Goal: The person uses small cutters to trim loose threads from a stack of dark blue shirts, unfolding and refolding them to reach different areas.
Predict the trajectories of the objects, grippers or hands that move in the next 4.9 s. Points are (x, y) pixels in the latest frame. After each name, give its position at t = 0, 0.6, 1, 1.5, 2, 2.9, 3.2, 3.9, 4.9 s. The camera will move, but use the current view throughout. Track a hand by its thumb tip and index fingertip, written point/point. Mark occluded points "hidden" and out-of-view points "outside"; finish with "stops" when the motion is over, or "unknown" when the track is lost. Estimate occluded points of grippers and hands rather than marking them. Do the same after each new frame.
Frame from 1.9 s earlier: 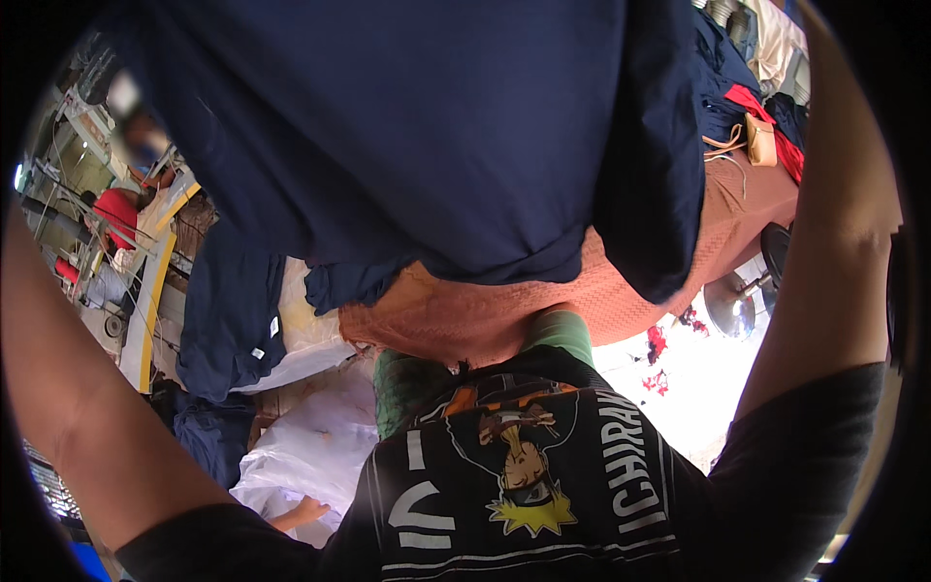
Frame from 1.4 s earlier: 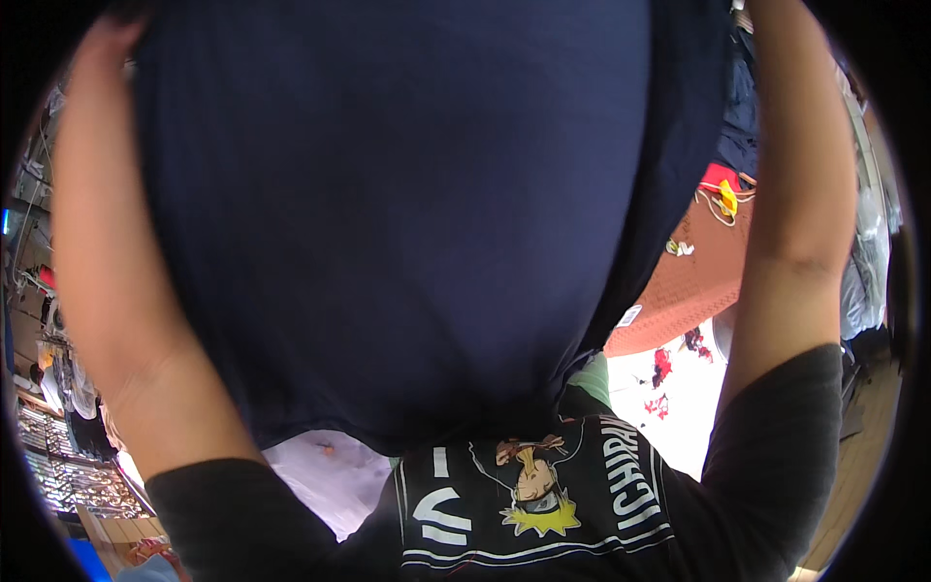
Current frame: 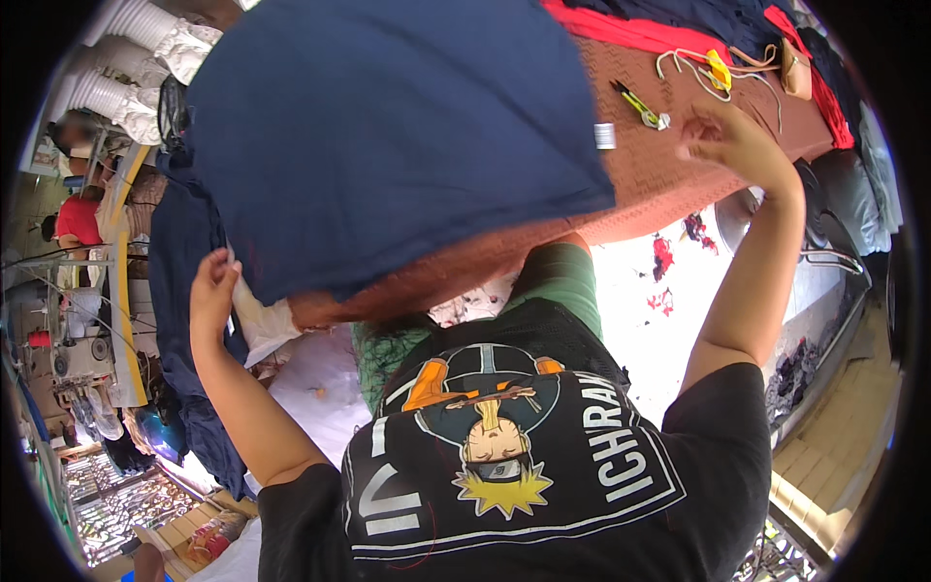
dark blue shirt: (386, 138) (399, 134) (394, 126) (342, 119) (354, 119) (355, 127) (352, 129) (353, 98) (348, 137)
yellow-green thread snips: (636, 103) (641, 104) (673, 79) (553, 85) (513, 91) (474, 151) (464, 166) (451, 132) (463, 153)
left hand: (235, 265)/(225, 252) (475, 208)/(476, 193) (264, 67)/(267, 52) (430, 178)/(417, 138) (406, 179)/(395, 171) (420, 169)/(411, 161) (419, 180)/(410, 168) (389, 143)/(389, 124) (413, 181)/(407, 176)
right hand: (682, 151)/(679, 130) (651, 112)/(657, 110) (677, 82)/(670, 65) (531, 79)/(511, 70) (491, 78)/(473, 68) (457, 159)/(458, 139) (454, 174)/(449, 150) (429, 141)/(430, 125) (446, 163)/(444, 139)

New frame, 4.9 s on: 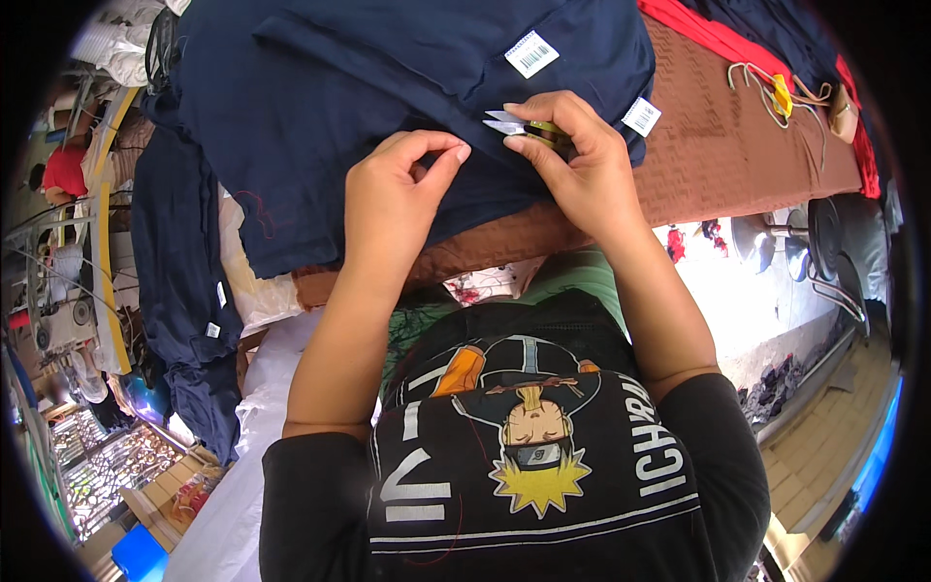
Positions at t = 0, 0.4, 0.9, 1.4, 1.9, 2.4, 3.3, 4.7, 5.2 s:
dark blue shirt: (393, 87) (393, 87) (393, 87) (426, 73) (448, 37) outside (492, 59) (475, 87) (475, 86)
yellow-green thread snips: (529, 128) (502, 133) (543, 120) (572, 170) (635, 70) (628, 72) (523, 38) (551, 81) (541, 78)
left hand: (465, 154)/(455, 145) (474, 173)/(466, 173) (410, 134)/(400, 134) (364, 91)/(390, 56) (424, 2)/outside (535, 71)/(531, 51) (484, 54)/(489, 33) (500, 37)/(479, 33) (504, 37)/(482, 32)
right hand: (512, 138)/(515, 109) (496, 147)/(489, 113) (517, 134)/(531, 101) (557, 179)/(556, 150) (596, 64)/(600, 68) (587, 67)/(592, 70) (506, 41)/(522, 24) (535, 79)/(537, 63) (526, 77)/(528, 64)

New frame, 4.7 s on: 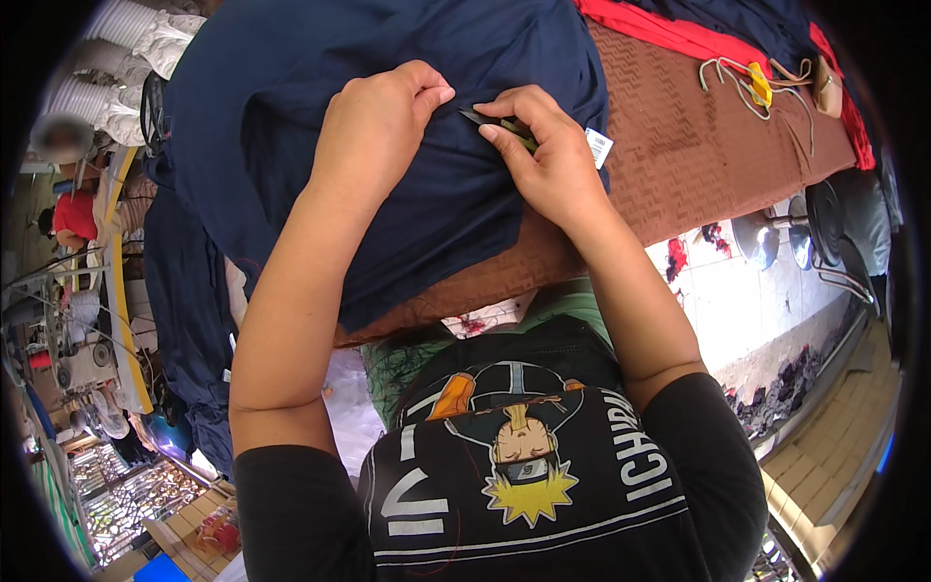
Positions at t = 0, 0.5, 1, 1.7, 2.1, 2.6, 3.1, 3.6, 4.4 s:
dark blue shirt: (429, 145) (429, 145) (424, 140) (367, 150) (504, 74) (332, 172) (354, 135) (326, 161) (321, 192)
yellow-green thread snips: (500, 127) (490, 126) (505, 122) (470, 99) (463, 138) (455, 197) (411, 159) (379, 207) (358, 255)
left hand: (447, 92)/(429, 88) (449, 91)/(431, 88) (439, 70)/(430, 76) (161, 201)/(164, 141) (313, 181)/(332, 93) (298, 242)/(277, 223) (340, 201)/(323, 185) (309, 256)/(311, 249) (306, 309)/(315, 298)
right hand: (484, 127)/(485, 111) (475, 128)/(476, 113) (486, 122)/(487, 104) (430, 112)/(442, 64) (757, 7)/outside (438, 200)/(408, 195) (379, 171)/(372, 163) (367, 228)/(357, 196) (364, 264)/(345, 247)

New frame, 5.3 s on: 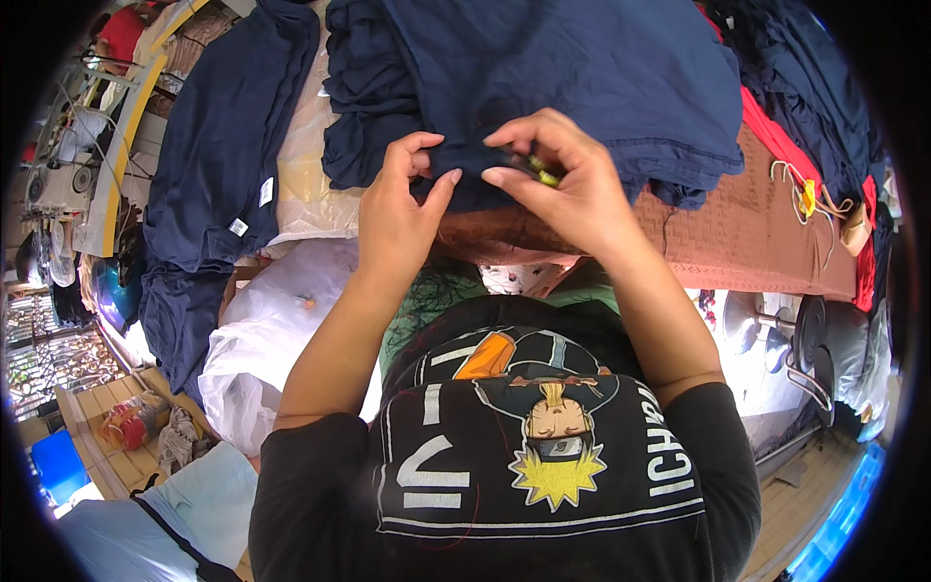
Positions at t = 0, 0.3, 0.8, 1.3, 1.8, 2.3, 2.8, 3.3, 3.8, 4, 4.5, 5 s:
dark blue shirt: (545, 73) (545, 73) (543, 61) (558, 64) (555, 65) (565, 67) (566, 59) (552, 17) (540, 28) (544, 34) (543, 45) (536, 38)
yellow-green thread snips: (535, 170) (504, 164) (531, 161) (547, 153) (528, 160) (769, 106) (779, 142) outside (570, 42) (590, 8) outside (552, 21)
left hand: (459, 176)/(433, 138) (466, 183)/(450, 139) (475, 170)/(466, 151) (474, 152)/(473, 148) (465, 161)/(451, 170) (447, 155)/(451, 127) (261, 106)/(285, 78) outside (486, 2)/outside (509, 13)/(509, 4) (487, 0)/(484, 2) outside
right hand: (495, 176)/(500, 140) (464, 170)/(468, 148) (494, 161)/(495, 142) (534, 166)/(537, 140) (513, 169)/(516, 149) (722, 121)/(736, 80) (738, 127)/(736, 96) outside (544, 36)/(544, 16) (539, 4)/outside (530, 7)/outside (534, 25)/(542, 11)

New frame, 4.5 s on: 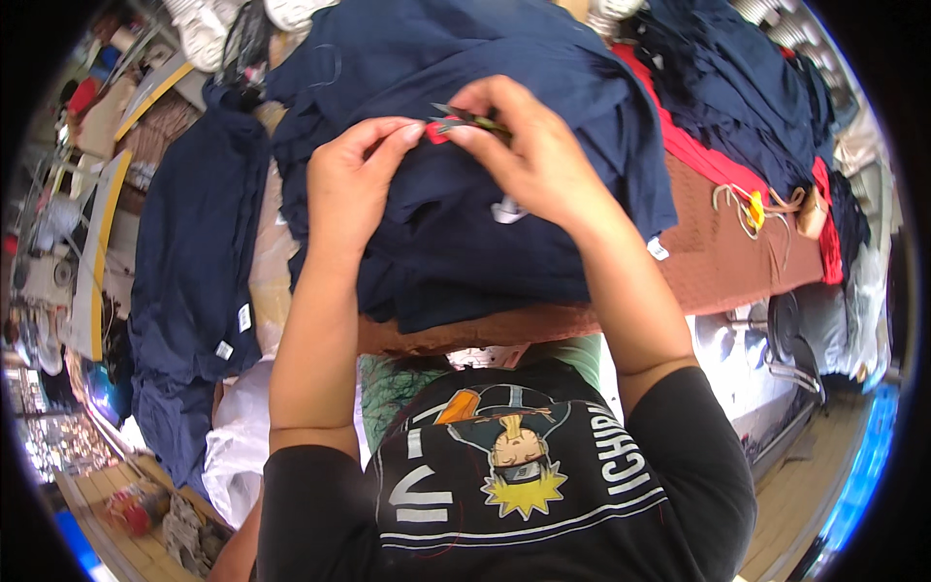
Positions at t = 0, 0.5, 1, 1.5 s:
dark blue shirt: (473, 160) (465, 159) (472, 170) (495, 161)
yellow-green thread snips: (474, 122) (476, 144) (534, 96) (728, 136)
left hand: (415, 129)/(414, 126) (415, 121)/(419, 120) (251, 296)/(338, 279) (331, 135)/(302, 113)
right hand: (453, 136)/(465, 109) (460, 153)/(466, 135) (506, 99)/(514, 85) (722, 134)/(729, 115)

